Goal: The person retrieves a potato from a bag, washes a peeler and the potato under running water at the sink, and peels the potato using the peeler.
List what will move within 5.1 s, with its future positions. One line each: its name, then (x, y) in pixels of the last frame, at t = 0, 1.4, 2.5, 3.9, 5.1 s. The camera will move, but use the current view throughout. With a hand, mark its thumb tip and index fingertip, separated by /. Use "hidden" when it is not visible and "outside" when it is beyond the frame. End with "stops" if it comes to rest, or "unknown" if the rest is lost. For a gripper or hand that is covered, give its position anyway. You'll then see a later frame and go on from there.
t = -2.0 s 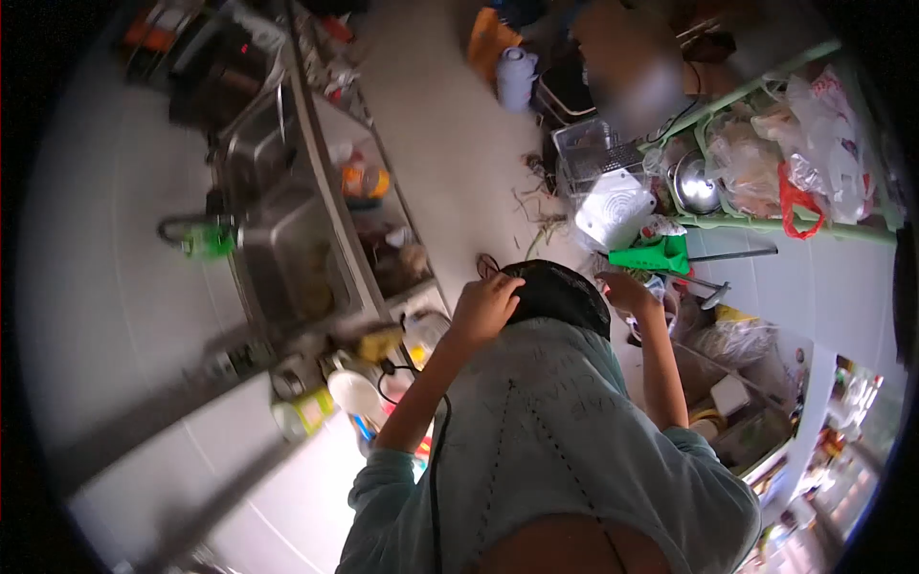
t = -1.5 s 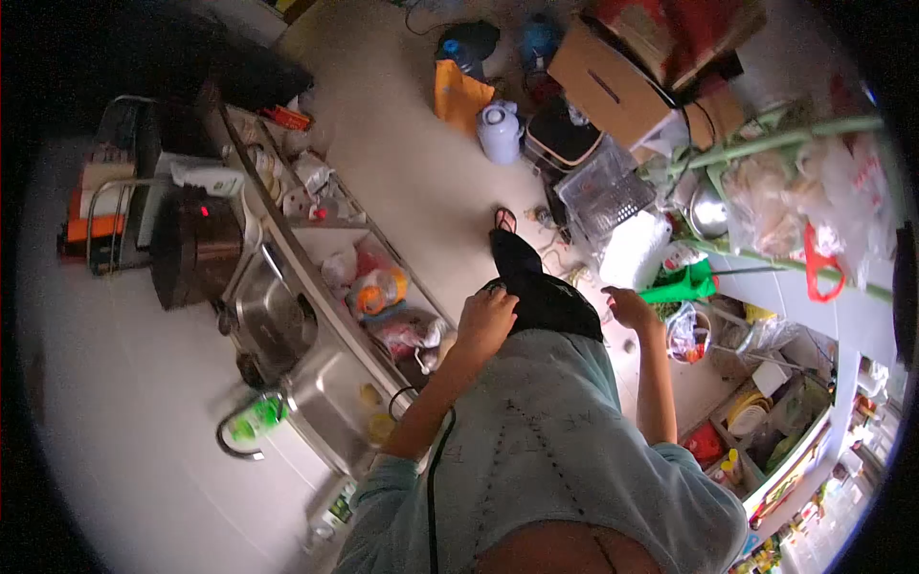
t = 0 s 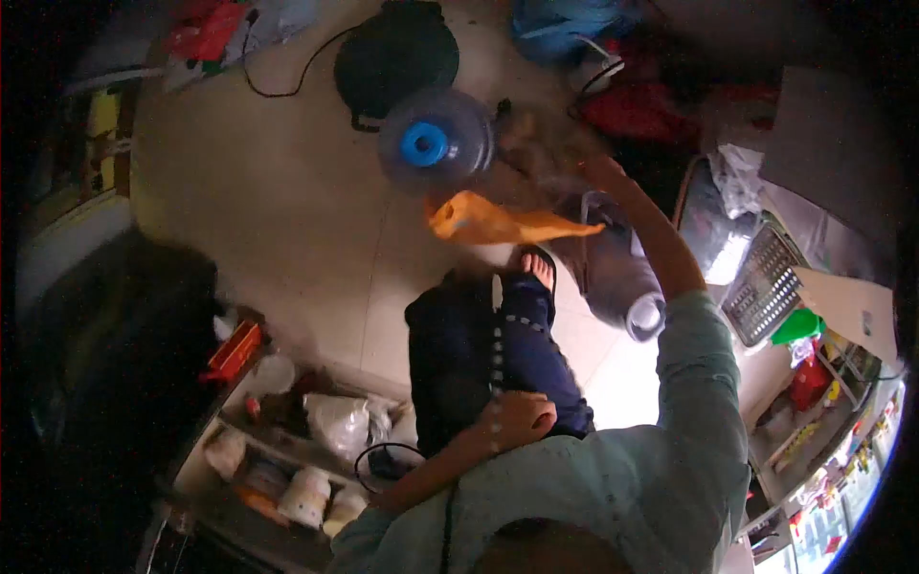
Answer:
yellow potato: hidden (611, 156) hidden (813, 536) (830, 484)
left hand: (555, 424)/(547, 415) (480, 264)/(485, 248) unknown
right hand: (578, 170)/(573, 164) (621, 164)/(622, 138) unknown

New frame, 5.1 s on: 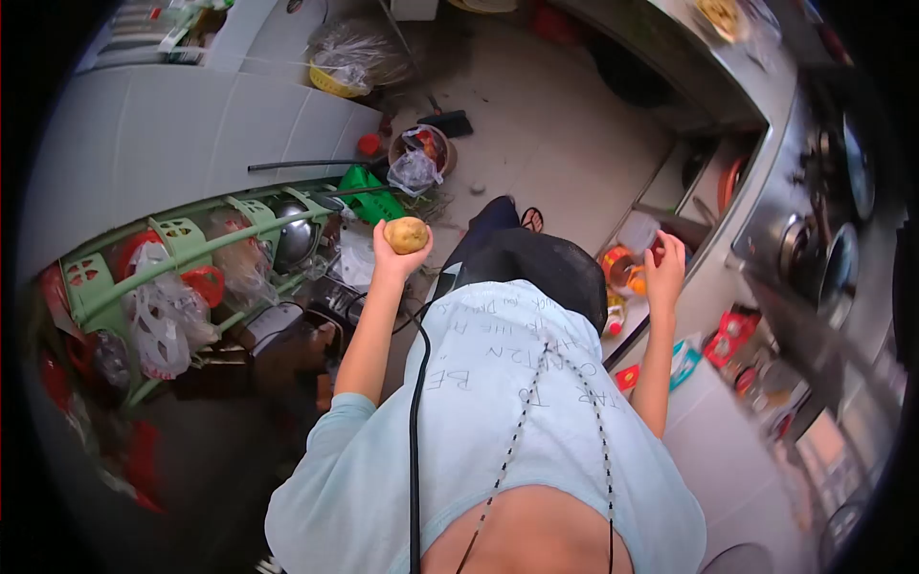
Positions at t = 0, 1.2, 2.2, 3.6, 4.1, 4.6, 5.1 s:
yellow potato: (406, 235) outside outside hidden hidden hidden hidden
red peeler: hidden hidden hidden hidden hidden (376, 118) (394, 106)
left hand: (382, 219)/(404, 218) outside (448, 61)/(424, 55) (466, 139)/(463, 133) (473, 138)/(468, 131) (475, 141)/(468, 132) (465, 148)/(456, 148)
right hand: (650, 253)/(658, 233) outside outside (394, 130)/(391, 130) (398, 129)/(393, 126) (377, 118)/(378, 114) (391, 104)/(389, 105)

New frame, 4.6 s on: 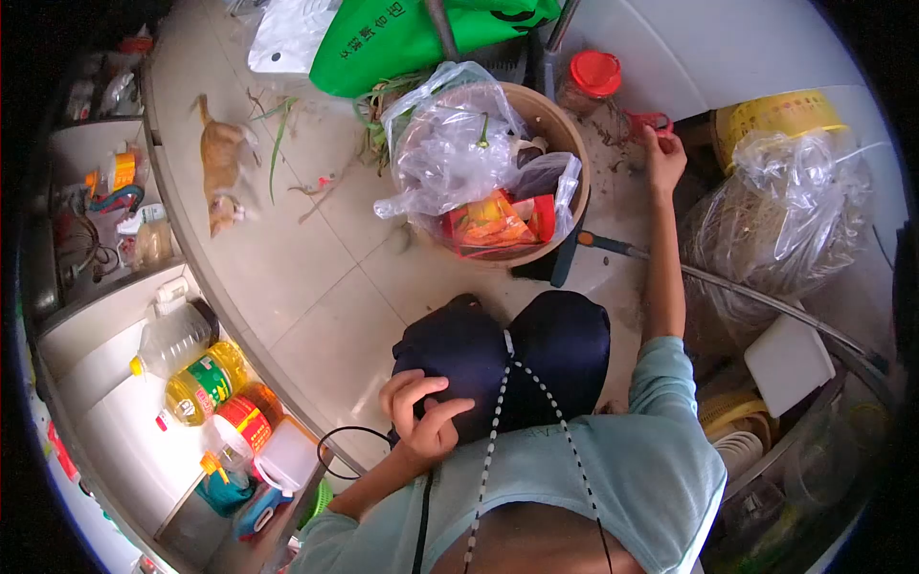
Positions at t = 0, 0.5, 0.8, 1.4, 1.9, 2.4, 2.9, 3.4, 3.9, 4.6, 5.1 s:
red peeler: (649, 126) (741, 311) hidden hidden hidden hidden hidden hidden hidden (36, 308) hidden
left hand: (435, 401)/(466, 400) (381, 440)/(390, 425) unknown
right hand: (650, 127)/(654, 134) (757, 310)/(758, 296) unknown

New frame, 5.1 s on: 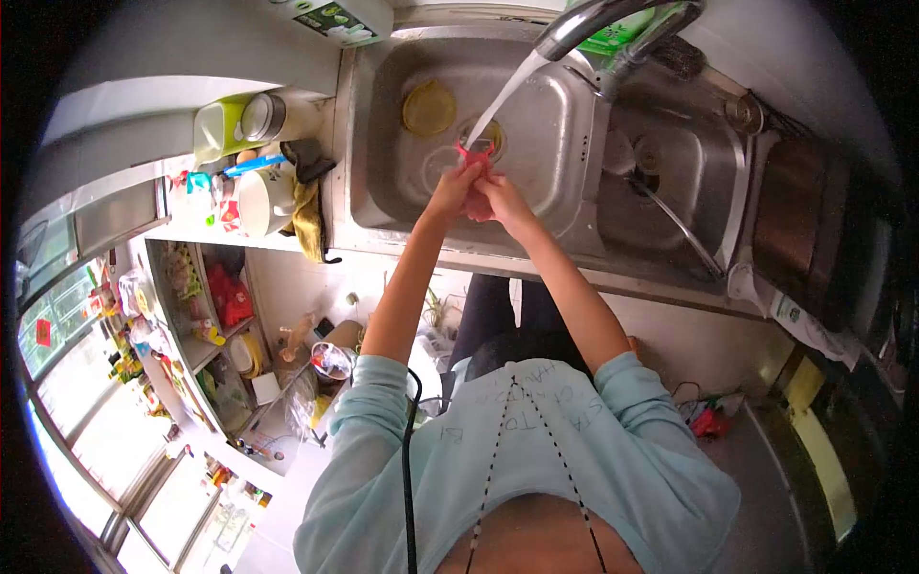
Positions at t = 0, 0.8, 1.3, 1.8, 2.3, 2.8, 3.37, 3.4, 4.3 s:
red peeler: (472, 161) (473, 157) (467, 167) (425, 169) (468, 154) (476, 168) (482, 158) (482, 158) (476, 165)
round yellow-edged sponge: (488, 136) (488, 136) (488, 136) (480, 128) (489, 133) (496, 137) (507, 137) (507, 138) (513, 132)
left hand: (477, 172)/(489, 177) (475, 165)/(491, 171) (468, 170)/(481, 179) (427, 179)/(430, 179) (471, 162)/(480, 162) (476, 171)/(483, 179) (485, 164)/(485, 172) (485, 165)/(484, 173) (472, 175)/(476, 181)
right hand: (474, 175)/(466, 189) (473, 176)/(468, 186) (488, 195)/(486, 212) (486, 132)/(489, 110) (489, 129)/(495, 122) (509, 122)/(504, 111) (492, 135)/(498, 123) (490, 137)/(497, 125) (506, 115)/(513, 109)

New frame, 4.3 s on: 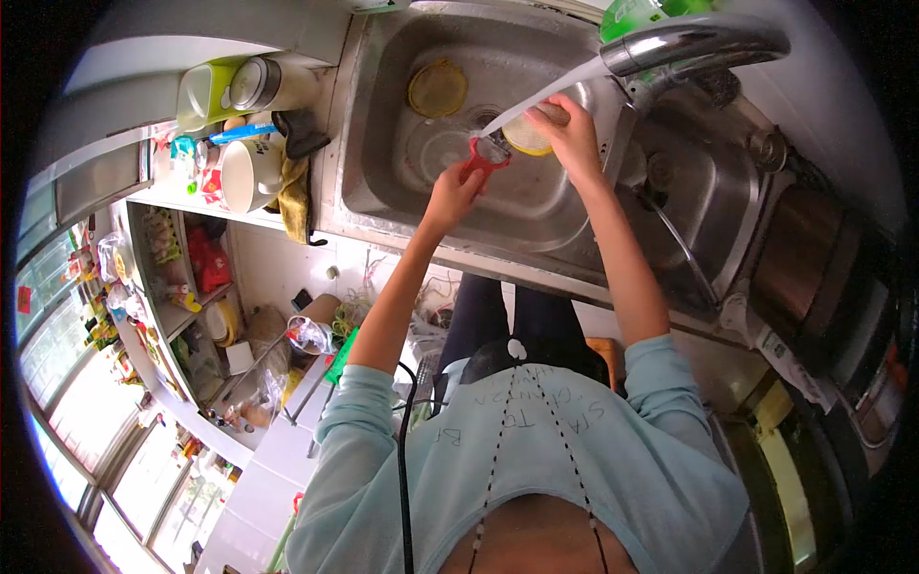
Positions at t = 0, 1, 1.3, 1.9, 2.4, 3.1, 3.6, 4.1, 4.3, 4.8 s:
red peeler: (484, 159) (493, 171) (493, 176) (468, 153) (461, 148) (438, 152) (459, 159) (474, 175) (473, 175) (474, 153)
round yellow-edged sponge: (531, 131) (522, 156) (524, 165) (539, 121) (512, 136) (537, 145) (507, 139) (513, 156) (517, 155) (555, 135)
left hand: (478, 170)/(482, 176) (497, 180)/(493, 184) (495, 187)/(492, 185) (466, 163)/(468, 168) (462, 159)/(459, 158) (439, 161)/(433, 158) (458, 167)/(463, 154) (465, 170)/(471, 160) (465, 170)/(471, 160) (453, 164)/(460, 151)
right hand: (528, 113)/(536, 106) (515, 157)/(524, 145) (523, 168)/(529, 155) (555, 112)/(544, 112) (499, 127)/(508, 115) (530, 140)/(543, 126) (499, 128)/(518, 121) (499, 148)/(530, 143) (504, 146)/(534, 143) (547, 123)/(570, 127)

